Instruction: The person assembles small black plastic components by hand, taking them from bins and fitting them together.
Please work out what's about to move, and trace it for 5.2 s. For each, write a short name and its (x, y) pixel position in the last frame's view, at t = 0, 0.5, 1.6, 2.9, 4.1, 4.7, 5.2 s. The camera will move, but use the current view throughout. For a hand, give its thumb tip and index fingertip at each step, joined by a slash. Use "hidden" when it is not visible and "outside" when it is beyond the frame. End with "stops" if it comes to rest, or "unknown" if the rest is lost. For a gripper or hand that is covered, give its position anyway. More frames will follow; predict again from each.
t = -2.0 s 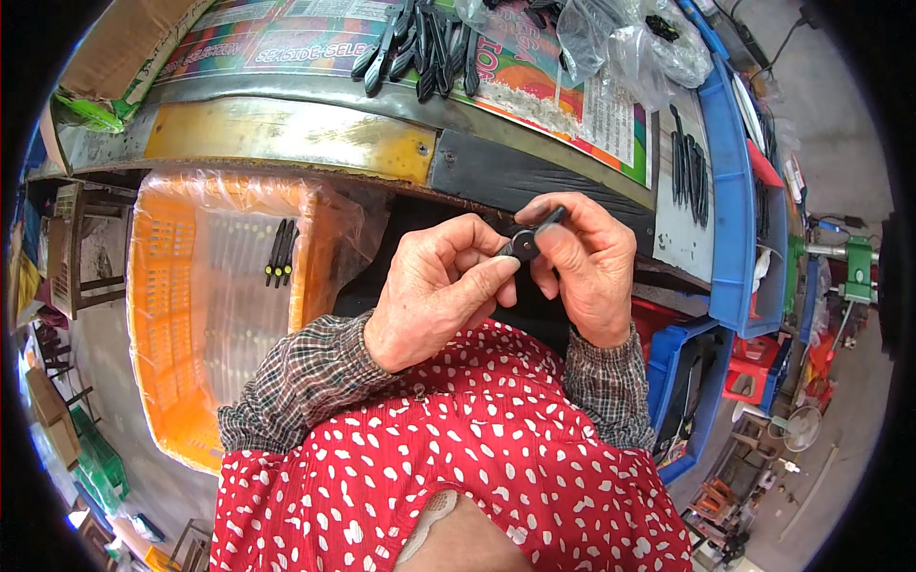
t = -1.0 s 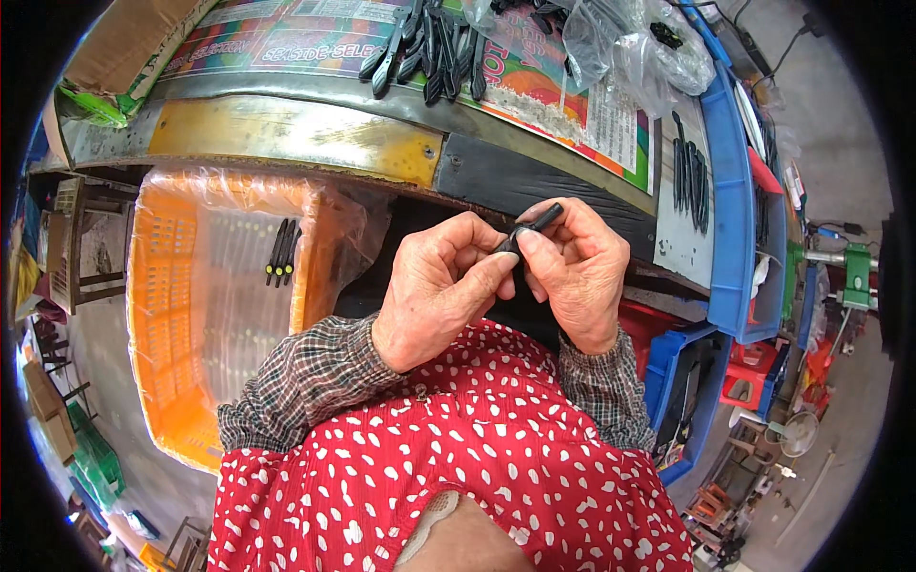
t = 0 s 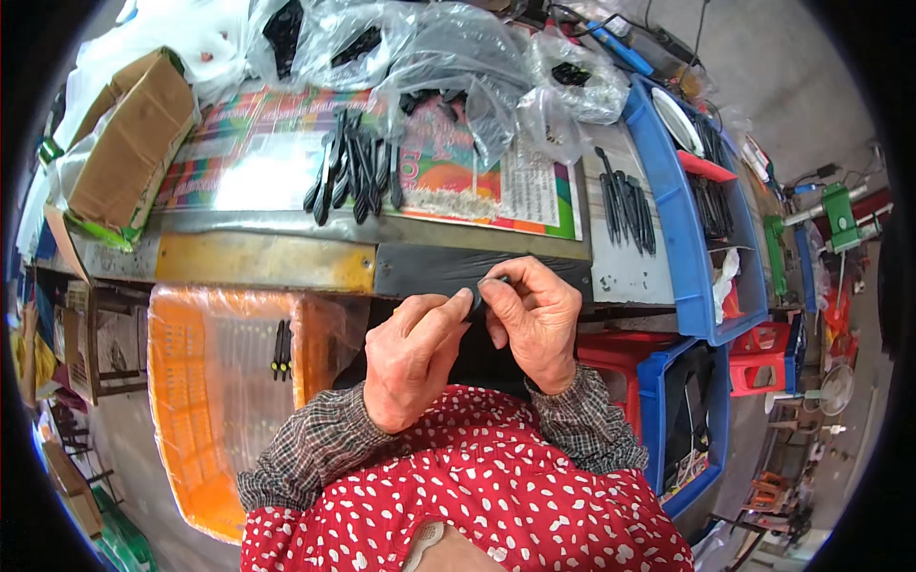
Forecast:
black plastic arm with round hub: (478, 299) (473, 281) (468, 267) (458, 289) (463, 298) stops
left hand: (455, 329)/(464, 299) (455, 308)/(464, 279) (453, 289)/(457, 262) (442, 312)/(446, 292) (448, 325)/(455, 303) (453, 333)/(457, 302) unknown
right hand: (486, 284)/(488, 284) (586, 134)/(586, 130) (558, 74)/(565, 71) (469, 320)/(483, 282) (466, 317)/(481, 289) stops

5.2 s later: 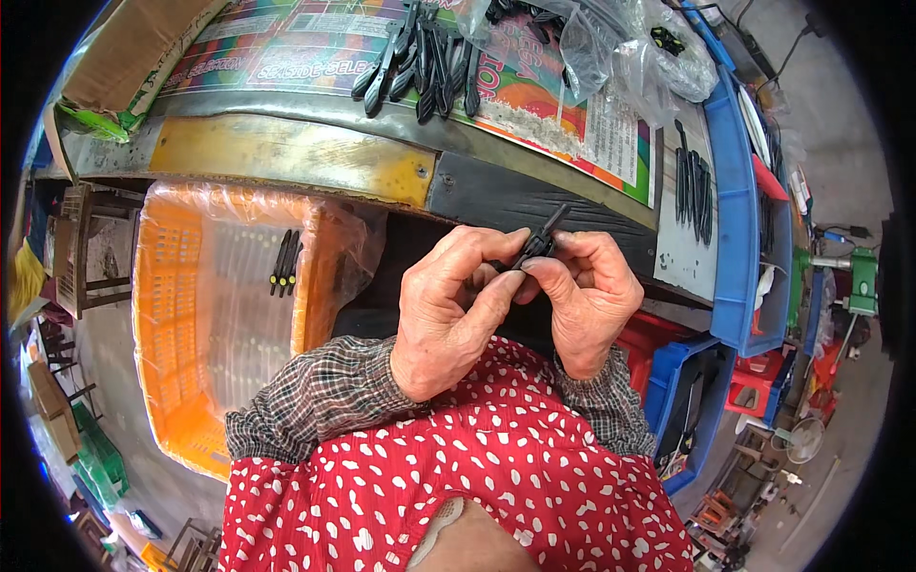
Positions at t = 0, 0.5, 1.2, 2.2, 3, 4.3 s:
small black knob with yellow center: (548, 249) (541, 243) hidden (550, 253) (531, 261) (548, 251)
right hand: (532, 261)/(551, 239) (528, 252)/(538, 246) (530, 234)/(539, 240) (530, 261)/(570, 240) (517, 278)/(549, 243) (528, 264)/(555, 236)

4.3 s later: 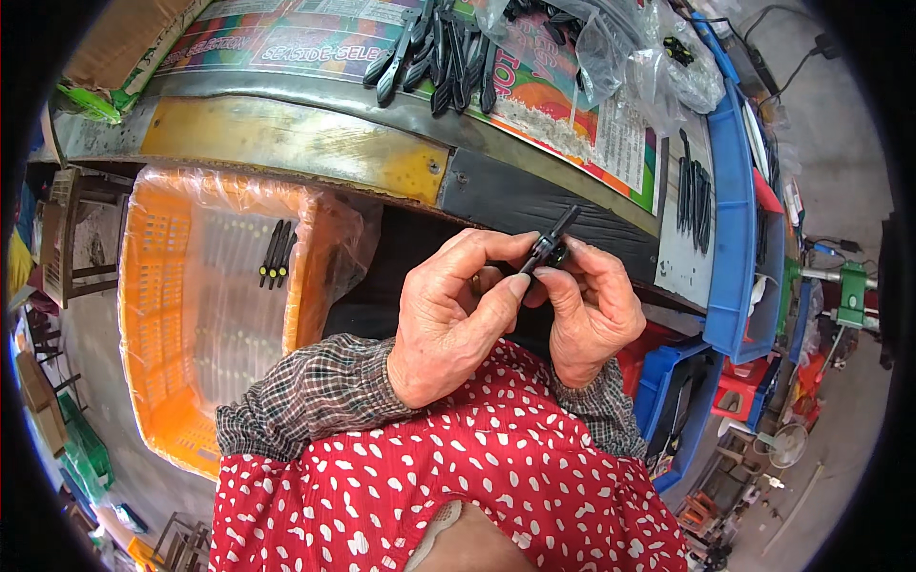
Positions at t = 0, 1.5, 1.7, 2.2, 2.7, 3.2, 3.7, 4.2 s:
left hand: (516, 284)/(529, 243) (511, 282)/(529, 243) (509, 279)/(526, 244) (514, 285)/(531, 246) (523, 304)/(538, 258) (515, 298)/(531, 255) (513, 296)/(529, 252) (510, 288)/(526, 244)
right hand: (538, 267)/(566, 240) (531, 262)/(554, 243) (535, 255)/(555, 241) (545, 251)/(559, 244) (543, 273)/(591, 250) (540, 285)/(576, 241) (539, 277)/(566, 243) (537, 258)/(560, 244)

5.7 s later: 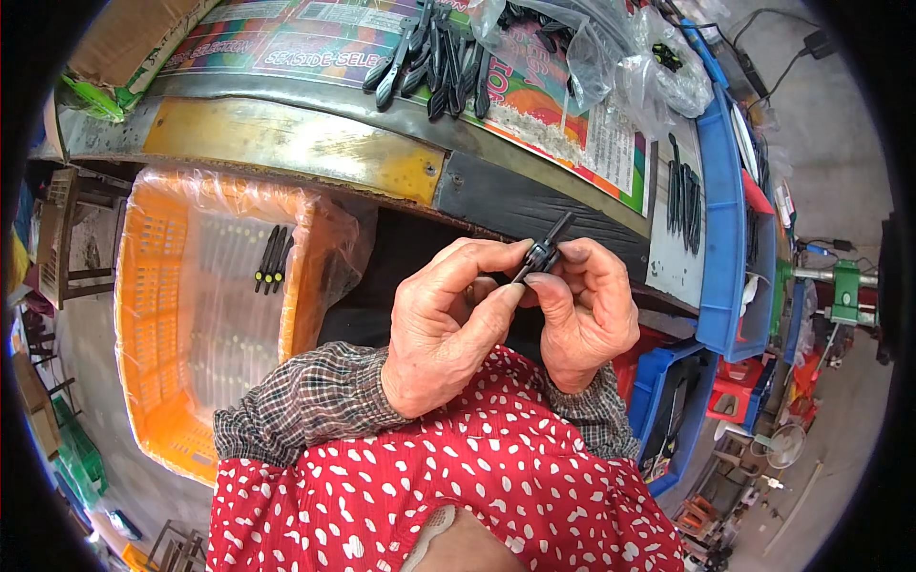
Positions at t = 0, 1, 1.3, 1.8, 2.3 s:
right hand: (525, 275)/(566, 244) (532, 255)/(560, 247) (523, 264)/(574, 244) (526, 278)/(568, 240) (522, 271)/(561, 239)

